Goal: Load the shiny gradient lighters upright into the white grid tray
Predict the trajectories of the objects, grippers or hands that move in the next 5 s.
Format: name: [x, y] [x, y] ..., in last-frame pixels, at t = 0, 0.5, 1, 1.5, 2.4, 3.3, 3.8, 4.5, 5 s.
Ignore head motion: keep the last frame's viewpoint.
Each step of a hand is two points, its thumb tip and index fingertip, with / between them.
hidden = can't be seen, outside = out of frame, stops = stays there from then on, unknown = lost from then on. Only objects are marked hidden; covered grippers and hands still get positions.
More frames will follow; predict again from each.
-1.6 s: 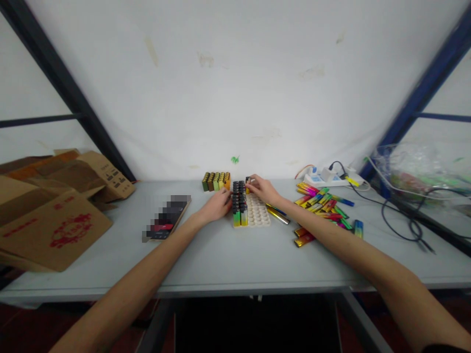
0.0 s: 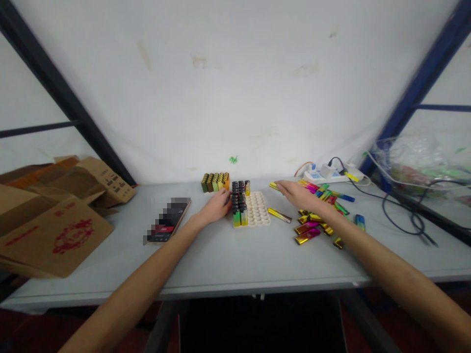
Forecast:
blue-gold gradient lighter: [278, 187] [278, 190] [278, 197] [276, 196] [251, 188] [248, 190] stops
silver-gold gradient lighter: [279, 215] [279, 215] [279, 215] [279, 215] [279, 215] [279, 215] [278, 197] [269, 190] [273, 191]
right hand: [276, 188]/[272, 189] [272, 187]/[272, 195] [265, 193]/[278, 204] [263, 194]/[271, 203] [247, 190]/[253, 193] [260, 195]/[262, 196] [272, 199]/[275, 198] [268, 188]/[264, 187] [268, 187]/[270, 193]

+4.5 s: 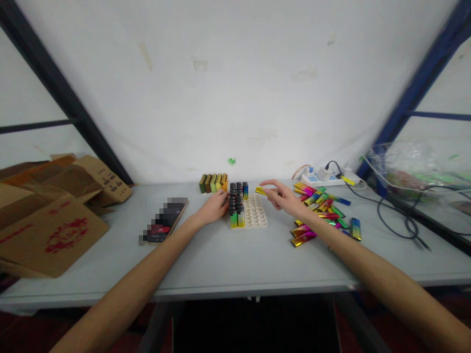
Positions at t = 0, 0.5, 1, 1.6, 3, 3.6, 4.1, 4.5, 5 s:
silver-gold gradient lighter: [266, 192] [270, 193] [277, 193] [272, 192] [246, 194] stops
pile of shiny gradient lighters: [319, 211] [319, 211] [319, 211] [319, 211] [319, 211] [319, 211] [319, 211] [321, 216] [303, 218]
right hand: [265, 190]/[261, 189] [265, 189]/[267, 195] [268, 187]/[278, 203] [264, 190]/[268, 199] [267, 197]/[268, 198] [369, 212]/[357, 223] [362, 204]/[357, 214] [309, 200]/[305, 189] [286, 202]/[285, 193]

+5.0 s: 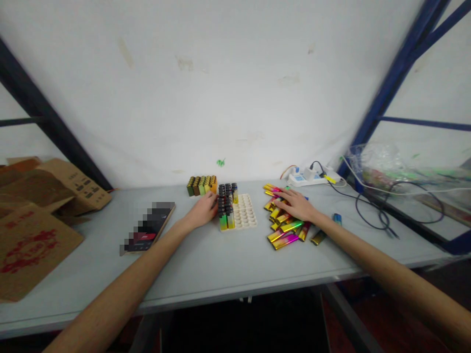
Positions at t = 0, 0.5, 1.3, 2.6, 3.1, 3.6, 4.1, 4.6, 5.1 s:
pile of shiny gradient lighters: [291, 217] [281, 218] [282, 220] stops
pink-gold gradient lighter: hidden hidden hidden [266, 182] [265, 190] [270, 189] [262, 188] [242, 195] [240, 199]
right hand: [275, 202]/[274, 193] [277, 191]/[272, 186] [282, 194]/[278, 189] [265, 181]/[262, 182] [261, 181]/[265, 191] [260, 183]/[268, 194] [254, 186]/[257, 193] [245, 195]/[245, 200] [240, 198]/[240, 202]

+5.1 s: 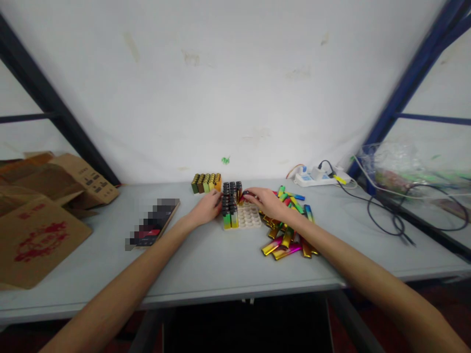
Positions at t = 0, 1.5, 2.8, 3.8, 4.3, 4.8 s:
blue-gold gradient lighter: hidden [276, 198] [266, 190] [259, 191] [246, 199] [242, 198]
right hand: [245, 197]/[244, 200] [272, 203]/[267, 200] [264, 184]/[262, 188] [254, 192]/[256, 195] [249, 198]/[248, 201] [244, 199]/[246, 198]

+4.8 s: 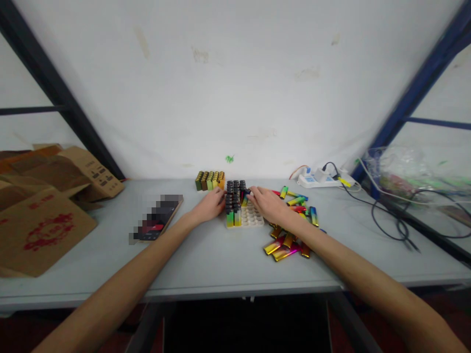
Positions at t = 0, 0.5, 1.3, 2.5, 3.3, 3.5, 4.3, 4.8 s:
red-gold gradient lighter: hidden hidden [274, 188] [269, 194] [254, 202] [252, 201] [244, 202] [244, 202]
right hand: [248, 198]/[249, 197] [263, 202]/[265, 205] [273, 192]/[270, 194] [260, 191]/[271, 203] [250, 198]/[257, 206] [250, 199]/[256, 206] [248, 206]/[251, 208] [277, 247]/[273, 242]

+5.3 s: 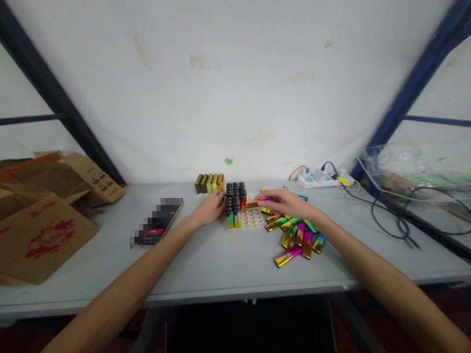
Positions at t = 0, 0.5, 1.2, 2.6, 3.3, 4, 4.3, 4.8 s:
magenta-gold gradient lighter: [257, 203] [266, 199] [265, 200] [246, 208] stops
magenta-gold gradient lighter: [288, 257] [288, 257] [288, 257] [288, 257] [284, 253] [272, 192] stops
right hand: [260, 205]/[255, 204] [262, 191]/[262, 202] [257, 200]/[267, 207] [245, 211]/[251, 214] [289, 263]/[280, 247] [265, 194]/[264, 193] [263, 191]/[265, 197] [260, 191]/[271, 203]

